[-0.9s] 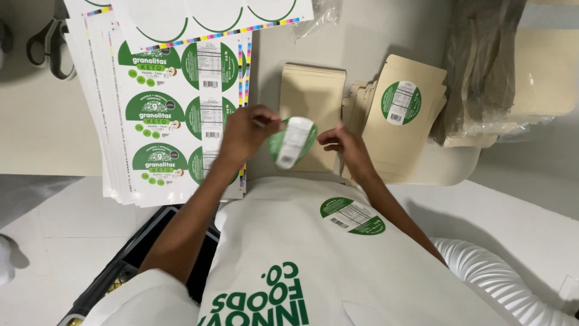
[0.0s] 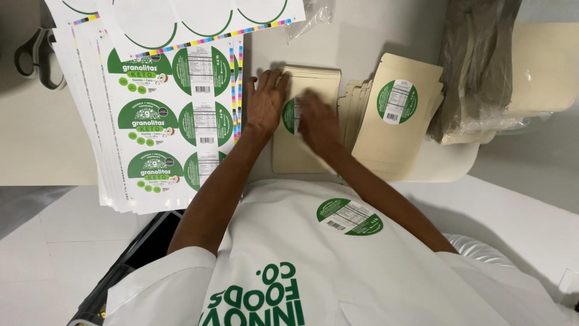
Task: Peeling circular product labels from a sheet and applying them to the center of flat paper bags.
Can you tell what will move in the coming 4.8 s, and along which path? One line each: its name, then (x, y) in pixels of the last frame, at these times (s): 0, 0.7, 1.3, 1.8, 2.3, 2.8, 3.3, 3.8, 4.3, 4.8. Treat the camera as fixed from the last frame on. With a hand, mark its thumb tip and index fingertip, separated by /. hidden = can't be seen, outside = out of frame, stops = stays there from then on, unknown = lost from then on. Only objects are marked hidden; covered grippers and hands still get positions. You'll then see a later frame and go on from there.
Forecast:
round green nutrition label: (299, 117) (402, 96) (409, 110) (409, 110) (409, 110) hidden hidden hidden hidden hidden
round green nutrition label: (349, 216) (353, 225) (312, 125) (305, 114) (311, 118) (430, 108) (408, 111) (405, 119) stops
flat kraft paper bag: (306, 124) (404, 106) (407, 123) (407, 123) (407, 123) hidden hidden hidden hidden hidden
flat kraft paper bag: hidden (306, 124) (306, 124) (306, 124) (313, 130) (427, 118) (405, 124) (404, 130) stops
white backing sheet with empty green rings: (203, 15) (203, 15) (203, 15) (203, 15) (203, 15) (199, 3) outside (196, 11) hidden hidden
sheet of green granolitas labels: (173, 124) (173, 124) (173, 124) (173, 124) (173, 124) (173, 124) (173, 124) (173, 124) (176, 128) (205, 125)
left hand: (282, 91)/(287, 77) (350, 216)/(338, 212) (296, 108)/(296, 111) (289, 98)/(285, 86) (292, 92)/(295, 84) (209, 25)/(218, 26) (192, 9)/outside (238, 118)/(209, 96) (233, 116)/(223, 120) (273, 170)/(261, 148)
right hand: (303, 116)/(298, 97) (419, 125)/(425, 122) (330, 109)/(328, 121) (320, 96)/(330, 96) (331, 137)/(355, 112) (445, 135)/(446, 133) (385, 123)/(400, 109) (288, 135)/(289, 129) (269, 158)/(267, 152) (277, 158)/(272, 164)

